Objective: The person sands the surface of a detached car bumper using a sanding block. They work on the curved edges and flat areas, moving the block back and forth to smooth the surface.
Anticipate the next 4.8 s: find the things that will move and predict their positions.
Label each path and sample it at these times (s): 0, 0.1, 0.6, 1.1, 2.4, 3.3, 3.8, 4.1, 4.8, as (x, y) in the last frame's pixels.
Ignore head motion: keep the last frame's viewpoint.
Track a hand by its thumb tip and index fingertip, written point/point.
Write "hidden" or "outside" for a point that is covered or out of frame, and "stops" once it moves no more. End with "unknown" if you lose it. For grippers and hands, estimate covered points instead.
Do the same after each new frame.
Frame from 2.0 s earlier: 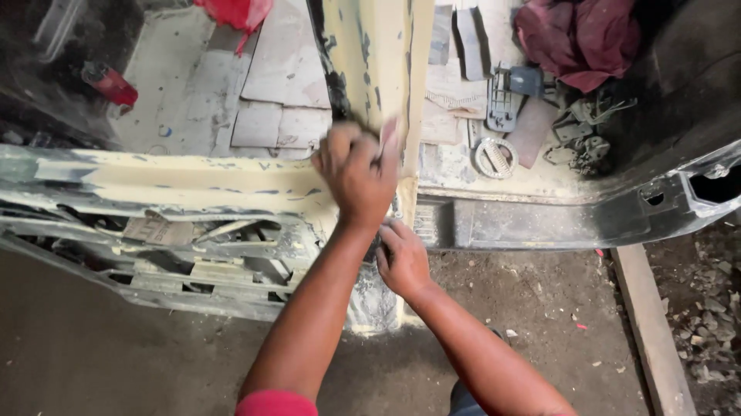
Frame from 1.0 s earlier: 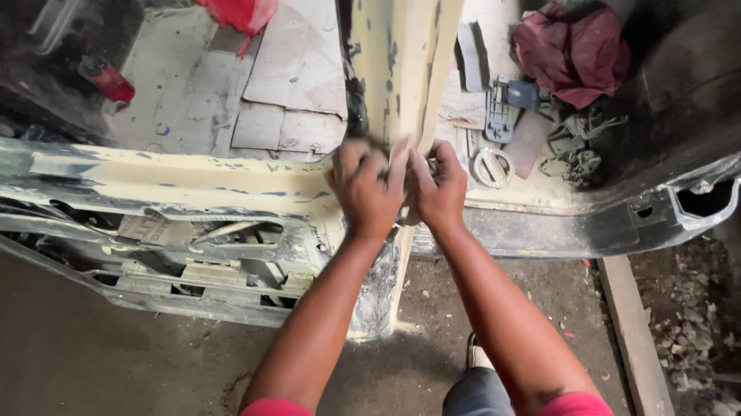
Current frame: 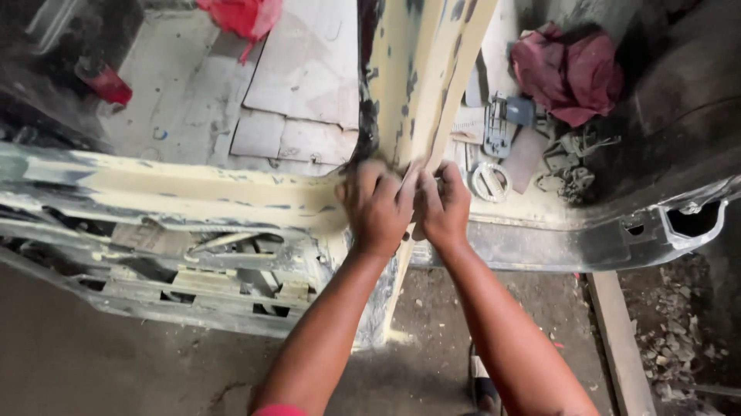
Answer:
folded reddish sandpaper: (410, 173) (405, 183) (414, 160) (407, 182) (409, 181) (395, 172) (411, 161) (401, 179) (354, 203)
left hand: (411, 169)/(397, 182) (409, 181)/(394, 192) (413, 165)/(401, 180) (406, 186)/(393, 198) (413, 183)/(397, 196) (404, 168)/(383, 176) (406, 168)/(391, 172) (404, 186)/(384, 194) (361, 208)/(343, 216)
right hand: (422, 174)/(425, 174) (425, 170)/(427, 170) (422, 177)/(425, 177) (424, 173)/(424, 172) (422, 174)/(425, 174) (424, 174)/(427, 170) (424, 176)/(427, 174) (427, 172)/(429, 171) (445, 170)/(451, 161)

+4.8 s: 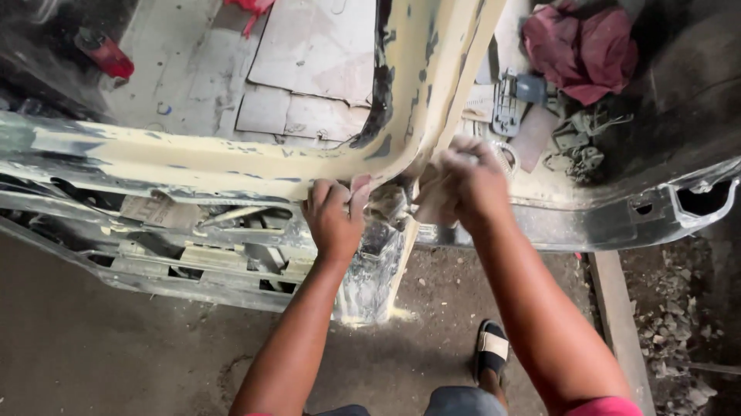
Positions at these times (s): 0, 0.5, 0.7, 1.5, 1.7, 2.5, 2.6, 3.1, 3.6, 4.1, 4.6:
folded reddish sandpaper: (360, 188) (313, 207) (294, 204) (350, 209) (368, 202) (349, 205) (378, 194) (346, 202) (394, 182) (355, 196) (406, 169)
dusty off-white rag: (435, 194) (383, 193) (359, 214) (388, 211) (387, 211) (385, 214) (386, 210) (384, 210) (388, 210) (383, 212) (390, 208)
left hand: (367, 193)/(349, 201) (311, 200)/(310, 211) (293, 199)/(292, 222) (344, 207)/(340, 206) (358, 200)/(352, 201) (357, 198)/(342, 202) (369, 195)/(356, 201) (358, 200)/(340, 205) (387, 182)/(367, 183) (365, 196)/(345, 192) (405, 176)/(382, 176)
right hand: (451, 154)/(456, 144) (382, 181)/(405, 148) (353, 223)/(389, 188) (383, 238)/(382, 219) (382, 241)/(379, 218) stops

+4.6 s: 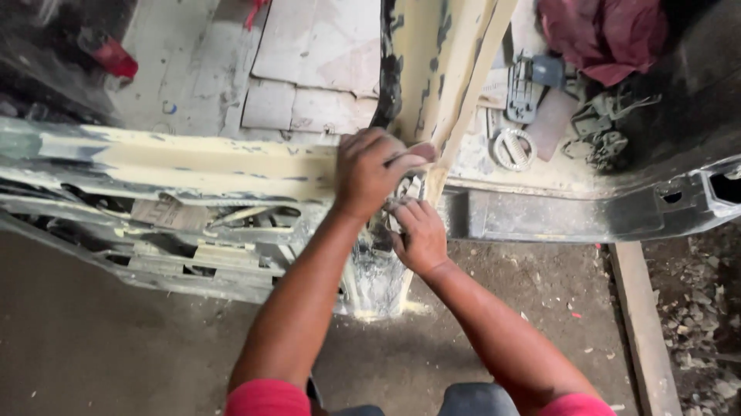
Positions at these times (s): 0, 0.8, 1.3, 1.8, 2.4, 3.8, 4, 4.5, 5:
folded reddish sandpaper: (420, 153) (415, 161) (364, 198) (387, 183) (371, 187) (330, 179) (336, 194) (400, 215) (411, 204)
dusty off-white rag: (403, 194) (404, 199) (397, 201) (399, 198) (399, 195) (384, 202) (386, 204) (417, 235) (421, 241)
left hand: (419, 161)/(394, 161) (410, 168)/(390, 171) (375, 192)/(354, 197) (381, 182)/(360, 185) (372, 188)/(352, 193) (332, 182)/(317, 199) (339, 197)/(330, 205) (400, 223)/(395, 221) (406, 234)/(406, 218)
right hand: (392, 232)/(389, 207) (396, 237)/(392, 211) (395, 232)/(391, 207) (396, 232)/(391, 207) (395, 231)/(390, 206) (396, 190)/(408, 176) (388, 226)/(383, 215) (408, 215)/(404, 213) (418, 201)/(415, 196)

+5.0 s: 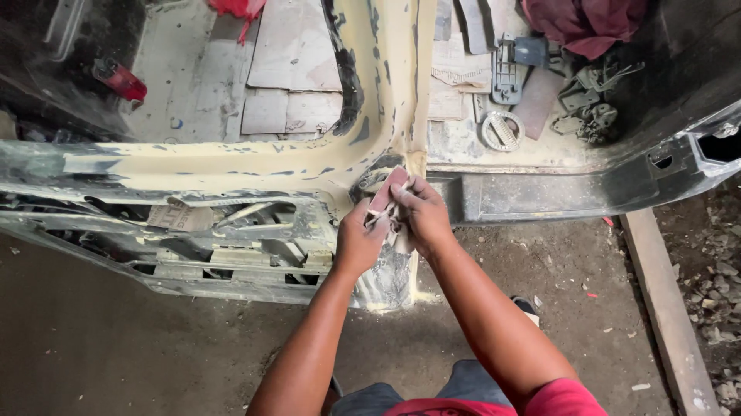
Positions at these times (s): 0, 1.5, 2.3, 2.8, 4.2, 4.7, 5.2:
folded reddish sandpaper: (388, 191) (405, 127) (403, 143) (408, 114) (413, 122) stops
dusty off-white rag: (399, 224) (348, 161) stops
left hand: (386, 219)/(386, 205) (340, 130)/(337, 123) stops
right hand: (393, 187)/(391, 183) (407, 127)/(419, 142) (399, 132)/(415, 148) (403, 117)/(419, 134) (406, 125)/(419, 146) (405, 124)/(414, 137) (404, 131)/(414, 141)

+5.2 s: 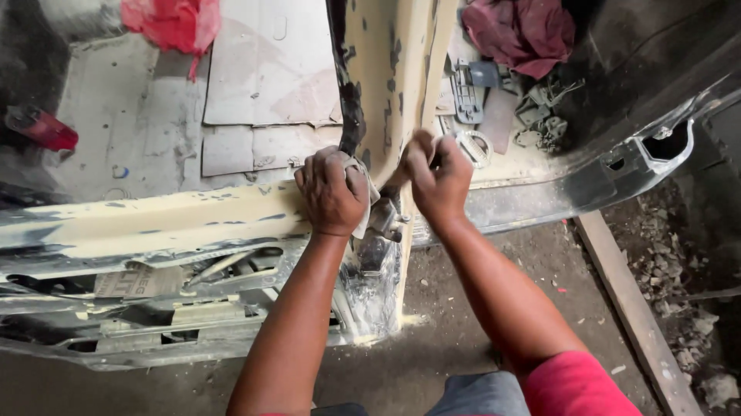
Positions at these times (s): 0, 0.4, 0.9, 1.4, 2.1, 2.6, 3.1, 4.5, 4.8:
folded reddish sandpaper: (418, 146) (414, 166) (420, 138) (417, 174) (443, 194) (443, 208) (397, 170) (403, 167) (414, 150)
dusty off-white rag: (362, 191) (362, 195) (360, 190) (365, 191) (393, 167) (379, 183) (361, 193) stops
left hand: (350, 166)/(344, 157) (351, 166)/(343, 156) (353, 169)/(343, 160) (359, 188)/(354, 173) (409, 193)/(406, 178) (384, 208)/(380, 195) (347, 185)/(345, 177) (344, 186)/(336, 173) (345, 185)/(337, 174)
right hand: (410, 154)/(420, 164) (412, 155)/(424, 170) (422, 135)/(433, 147) (413, 179)/(429, 188) (438, 191)/(442, 193) (442, 205)/(440, 200) (388, 172)/(402, 186) (395, 172)/(412, 182) (400, 165)/(414, 176)

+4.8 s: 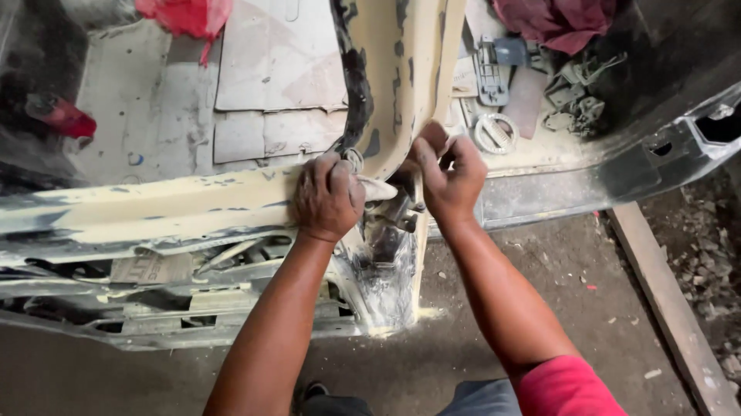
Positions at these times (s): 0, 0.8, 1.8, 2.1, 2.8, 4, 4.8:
folded reddish sandpaper: (431, 139) (430, 152) (429, 160) (431, 161) (418, 161) (418, 164) (414, 179)
right hand: (415, 156)/(430, 167) (421, 153)/(433, 170) (429, 175)/(438, 170) (427, 181)/(428, 161) (416, 162)/(432, 157) (424, 152)/(442, 166) (407, 176)/(424, 184)

